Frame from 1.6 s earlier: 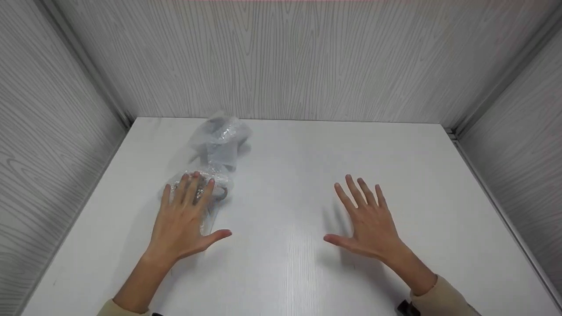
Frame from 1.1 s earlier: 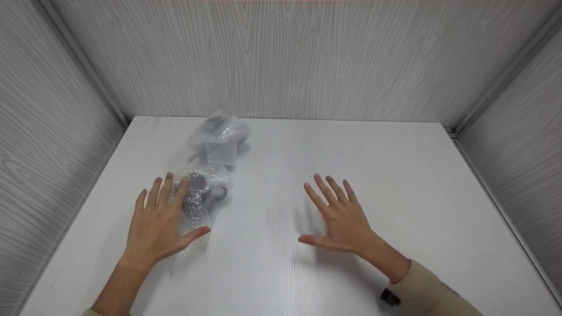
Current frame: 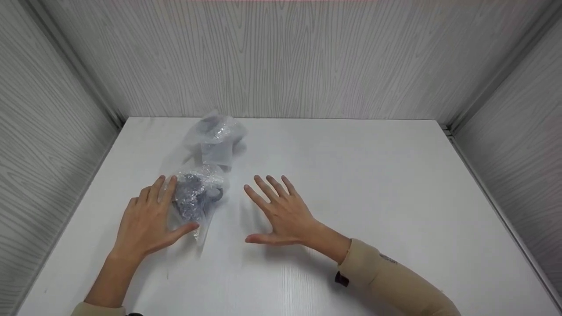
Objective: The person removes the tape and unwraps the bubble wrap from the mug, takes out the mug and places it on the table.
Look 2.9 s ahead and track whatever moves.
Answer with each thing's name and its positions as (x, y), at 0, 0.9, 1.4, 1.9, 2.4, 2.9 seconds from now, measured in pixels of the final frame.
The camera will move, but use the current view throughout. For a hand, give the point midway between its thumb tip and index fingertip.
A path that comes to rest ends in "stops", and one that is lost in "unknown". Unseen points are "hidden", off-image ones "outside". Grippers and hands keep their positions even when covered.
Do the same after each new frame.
dark gray mug: (193, 195) (196, 196) (202, 198) (207, 198) (212, 199) (216, 200)
bubble wrap sheet: (195, 197) (199, 197) (204, 200) (210, 200) (214, 200) (219, 200)
left hand: (183, 197) (187, 198) (194, 200) (198, 201) (202, 202) (207, 203)
right hand: (242, 208) (233, 200) (228, 200) (224, 200) stops

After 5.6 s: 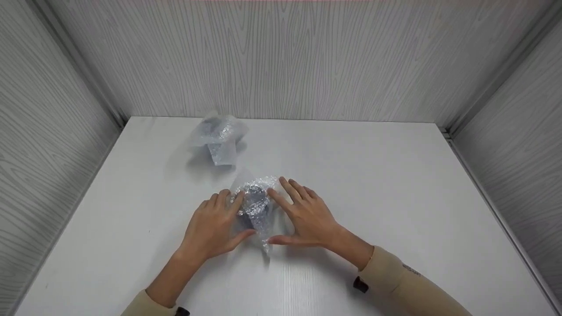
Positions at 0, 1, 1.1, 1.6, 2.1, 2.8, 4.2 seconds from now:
dark gray mug: (256, 205) (274, 203) stops
bubble wrap sheet: (257, 205) (275, 203) stops
left hand: (246, 208) (262, 205) (262, 206) (255, 202) (251, 198) (253, 196) (257, 206)
right hand: (265, 210) (280, 205) (281, 205) (281, 204) (273, 207) (270, 208) (281, 204)

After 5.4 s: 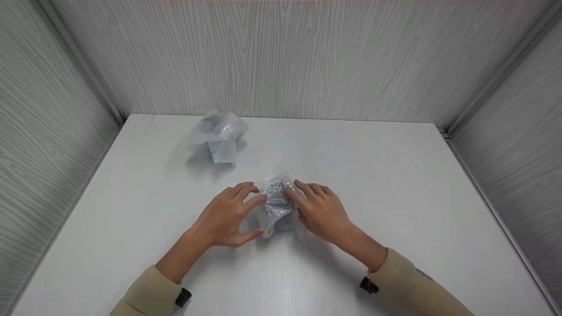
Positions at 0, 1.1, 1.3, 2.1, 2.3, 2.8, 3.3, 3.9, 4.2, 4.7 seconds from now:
left hand: (263, 210) (261, 206) (262, 206) (265, 208) (265, 207) (266, 206) (270, 204) stops
right hand: (289, 195) (280, 207) (281, 205) (286, 201) (287, 200) (290, 193) (292, 188) (293, 183) stops

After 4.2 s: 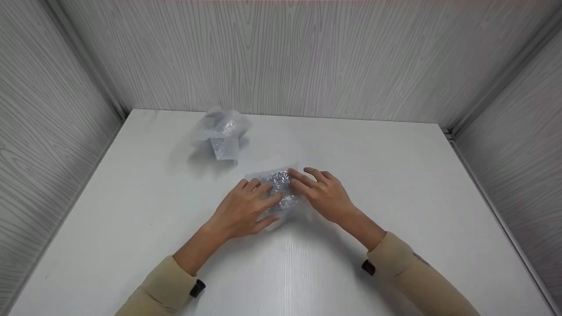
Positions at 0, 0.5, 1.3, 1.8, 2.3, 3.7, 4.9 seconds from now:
left hand: (277, 201) (275, 201) (265, 197) (267, 197) (270, 198) (270, 198) (273, 204)
right hand: (293, 180) (296, 179) (300, 188) (293, 191) (288, 189) (280, 192) (284, 195)

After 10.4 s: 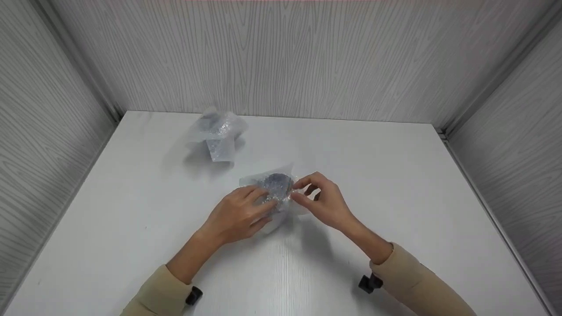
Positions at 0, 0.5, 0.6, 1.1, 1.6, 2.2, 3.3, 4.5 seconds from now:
left hand: (270, 206) (269, 205) (269, 204) (267, 198) (266, 192) (264, 180) (260, 157) (243, 144)

